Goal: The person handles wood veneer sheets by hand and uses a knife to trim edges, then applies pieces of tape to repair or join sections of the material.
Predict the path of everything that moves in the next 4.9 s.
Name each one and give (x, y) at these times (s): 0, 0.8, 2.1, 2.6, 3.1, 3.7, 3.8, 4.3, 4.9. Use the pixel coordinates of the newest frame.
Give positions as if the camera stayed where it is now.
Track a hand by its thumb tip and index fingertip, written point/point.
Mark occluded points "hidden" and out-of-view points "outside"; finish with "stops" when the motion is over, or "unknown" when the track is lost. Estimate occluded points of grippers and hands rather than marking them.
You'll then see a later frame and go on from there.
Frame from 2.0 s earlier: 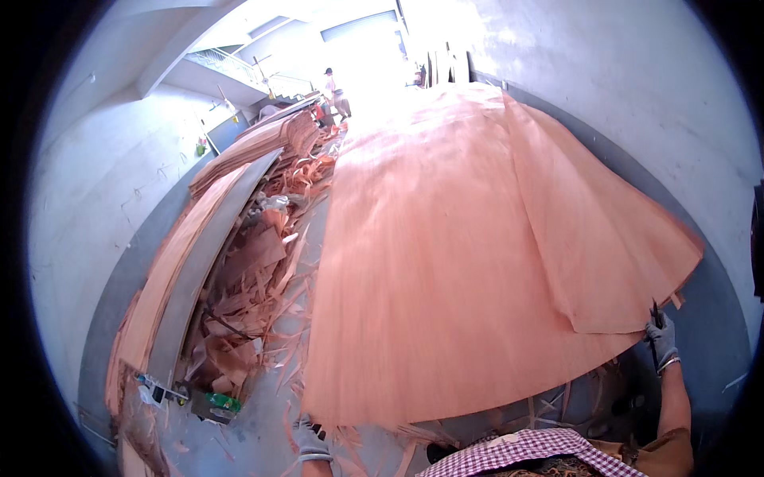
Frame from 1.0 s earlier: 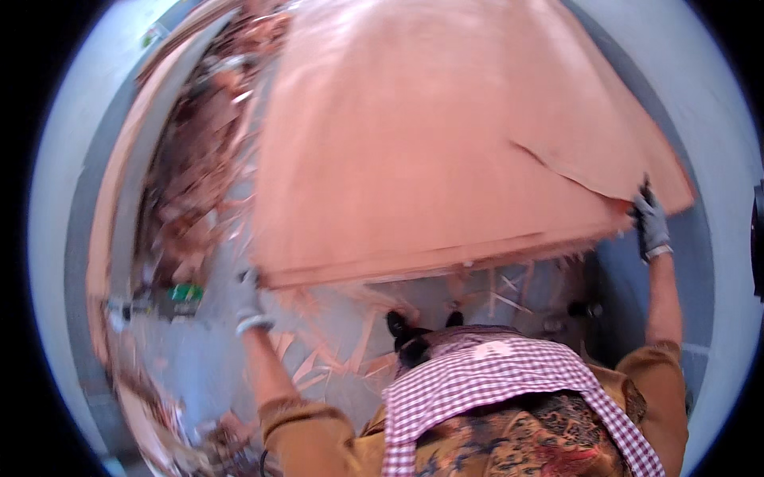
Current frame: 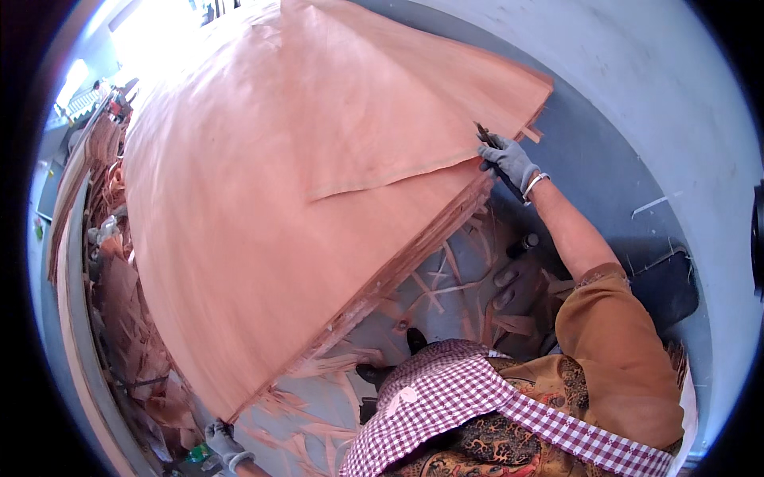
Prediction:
large wood veneer sheet: (304, 149) (258, 117) hidden hidden hidden hidden hidden hidden hidden
black utility knife: (488, 138) (545, 165) (172, 305) (129, 401) outside hidden hidden outside (137, 476)
long blue rod: (511, 185) (523, 147) (127, 268) (97, 386) (116, 457) hidden hidden hidden hidden
left hand: (213, 419)/(213, 424) (247, 344)/(224, 330) outside outside outside unknown
right hand: (480, 149)/(479, 141) (536, 181)/(535, 181) (176, 320)/(185, 319) (132, 411)/(135, 411) outside unknown

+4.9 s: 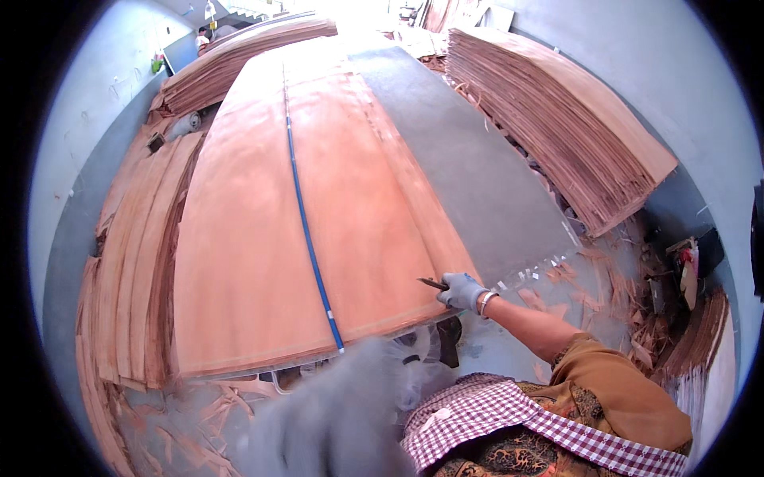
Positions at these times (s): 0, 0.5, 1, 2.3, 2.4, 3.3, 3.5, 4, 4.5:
large wood veneer sheet: (298, 191) (323, 191) (281, 184) (279, 136) (305, 143) (402, 155) (403, 146) (411, 141) (400, 144)
black utility knife: (436, 285) (447, 273) (257, 285) (374, 185) (481, 173) (589, 237) (582, 227) (597, 278) (589, 276)
long blue rod: (301, 203) (301, 203) (301, 203) (457, 247) (550, 191) (601, 277) (592, 258) (582, 251) (543, 169)
left hand: (373, 407)/(372, 364) (391, 376)/(380, 352) (369, 377)/(369, 375) (246, 382)/(267, 361) (236, 386)/(255, 363) (385, 315)/(379, 308) (374, 292)/(378, 288) (378, 285)/(381, 284) (402, 258)/(404, 259)
right hand: (440, 297)/(446, 292) (446, 286)/(450, 286) (270, 305)/(272, 300) (370, 118)/(348, 145) (486, 110)/(461, 131) (583, 246)/(577, 239) (578, 231)/(575, 233) (594, 281)/(591, 284) (583, 279)/(583, 281)

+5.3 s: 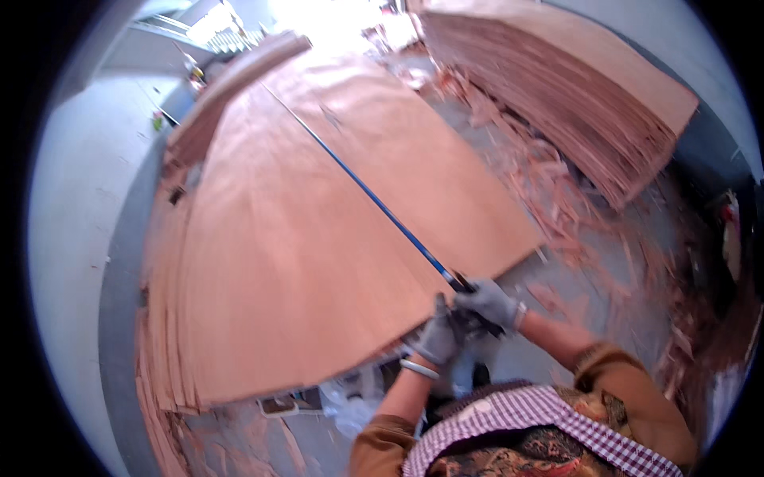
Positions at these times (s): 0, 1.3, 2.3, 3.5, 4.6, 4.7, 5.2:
large wood veneer sheet: (346, 203) (388, 207) (431, 144) (335, 171) stops
black utility knife: (464, 284) (481, 326) (646, 289) (559, 111) (435, 160) (428, 169) (434, 131)
long blue rod: (376, 200) (245, 215) stops
narrow veneer strip: hidden hidden hidden (414, 145) (414, 145) (414, 145) (457, 136)
left hand: (440, 296)/(476, 300) (359, 363)/(355, 355) (494, 280)/(467, 256) (491, 151)/(490, 148) (391, 80)/(379, 81) stops
right hand: (454, 297)/(456, 300) (473, 335)/(474, 335) (649, 296)/(641, 295) (566, 110)/(558, 119) (430, 161)/(424, 163) (424, 171)/(416, 174) (483, 145)/(484, 149)

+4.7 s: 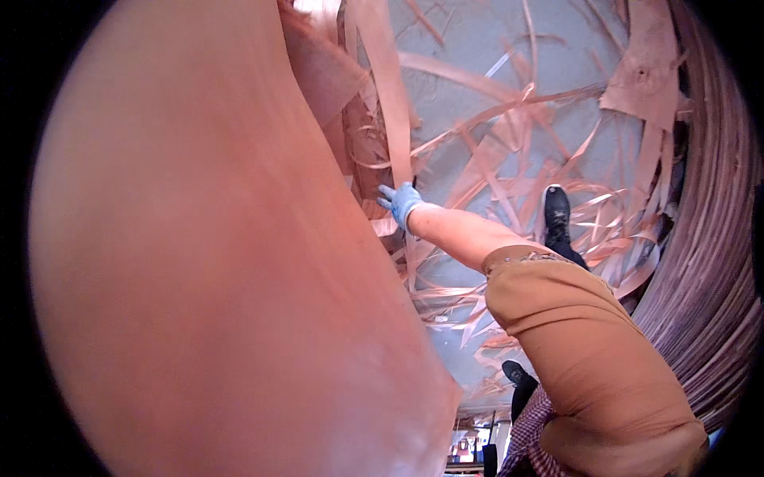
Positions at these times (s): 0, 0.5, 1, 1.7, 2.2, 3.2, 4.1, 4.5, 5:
black utility knife: (413, 188) (464, 178) (622, 155) hidden hidden outside outside outside (110, 450)
narrow veneer strip: (392, 95) (532, 152) (610, 197) (385, 231) hidden (298, 471) outside outside (214, 414)
left hand: outside outside outside outside outside outside outside outside outside/(270, 473)
right hand: (398, 214)/(379, 201) (558, 260)/(555, 252) (616, 192)/(608, 189) outside/(173, 469) unknown

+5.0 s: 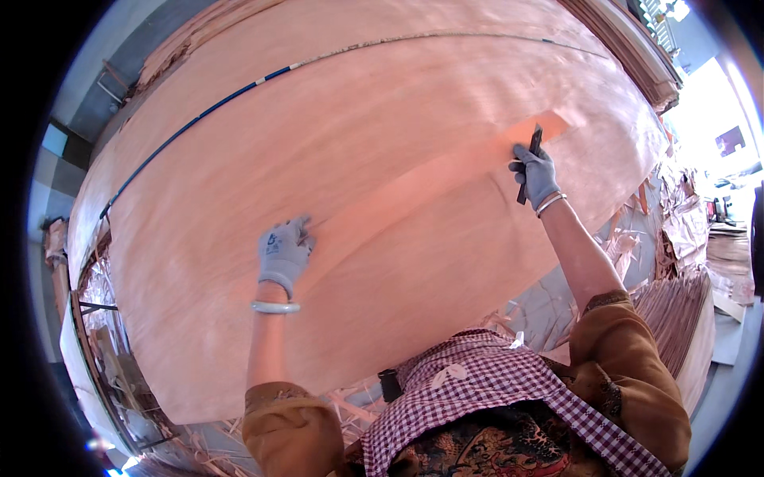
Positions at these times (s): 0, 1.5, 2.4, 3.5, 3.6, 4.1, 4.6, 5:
black utility knife: (532, 153) (448, 195) (355, 262) (345, 258) (338, 258) (354, 255) (382, 238) (411, 219)
narrow veneer strip: (412, 191) (375, 220) (377, 215) (360, 220) (337, 236) (354, 236) (362, 236) (358, 241)
left hand: (306, 240)/(302, 224) (272, 303)/(269, 295) (279, 300)/(267, 289) (286, 297)/(272, 280) (305, 284)/(290, 264) (311, 274)/(299, 262) (300, 284)/(288, 271) (281, 294)/(269, 281)
right hand: (517, 147)/(517, 148) (453, 200)/(449, 191) (368, 270)/(380, 265) (368, 257)/(372, 251) (359, 256)/(363, 249) (380, 247)/(378, 242) (409, 233)/(404, 229) (432, 214)/(430, 209)

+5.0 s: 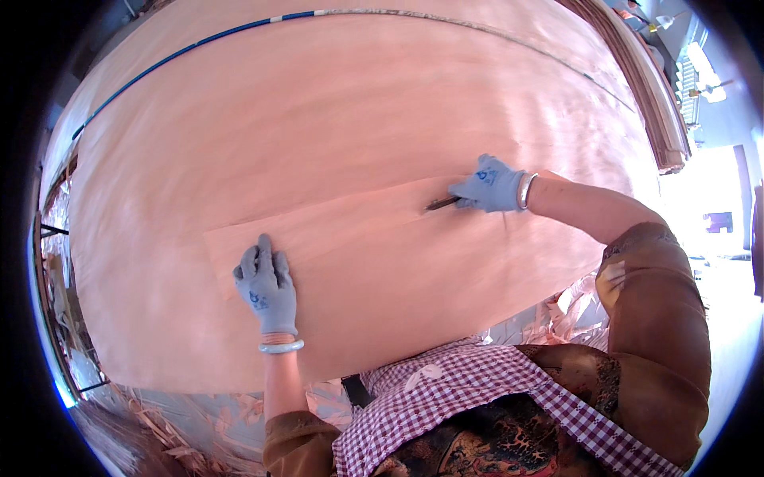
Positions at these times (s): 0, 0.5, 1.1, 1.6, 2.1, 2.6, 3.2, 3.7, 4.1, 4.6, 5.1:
black utility knife: (444, 203) (416, 164) (326, 203) (384, 189) (467, 178) (518, 197) (543, 220) (368, 201) (368, 199) (371, 199) (360, 202)
narrow veneer strip: (388, 212) (387, 210) (368, 213) (389, 213) (405, 207) (422, 199) (401, 204) (382, 269) (346, 266) (346, 266) (299, 388)
leaf-shaped veneer patch: hidden hidden hidden hidden hidden hidden hidden (426, 196) (373, 210) (373, 233) (360, 220)
left hand: (278, 256)/(266, 238) (313, 248)/(298, 231) (315, 248)/(305, 234) (311, 248)/(302, 235) (305, 247)/(297, 235) (303, 245)/(297, 235) (310, 248)/(301, 237) (320, 250)/(309, 233) (241, 250)/(235, 246) (255, 301)/(247, 295) (231, 420)/(227, 415)
right hand: (470, 204)/(467, 199) (440, 173)/(442, 169) (347, 193)/(346, 190) (407, 193)/(411, 186) (483, 186)/(488, 182) (528, 208)/(528, 203) (551, 237)/(550, 226) (376, 221)/(384, 218) (373, 222)/(380, 215) (374, 220)/(382, 212) (371, 223)/(374, 218)

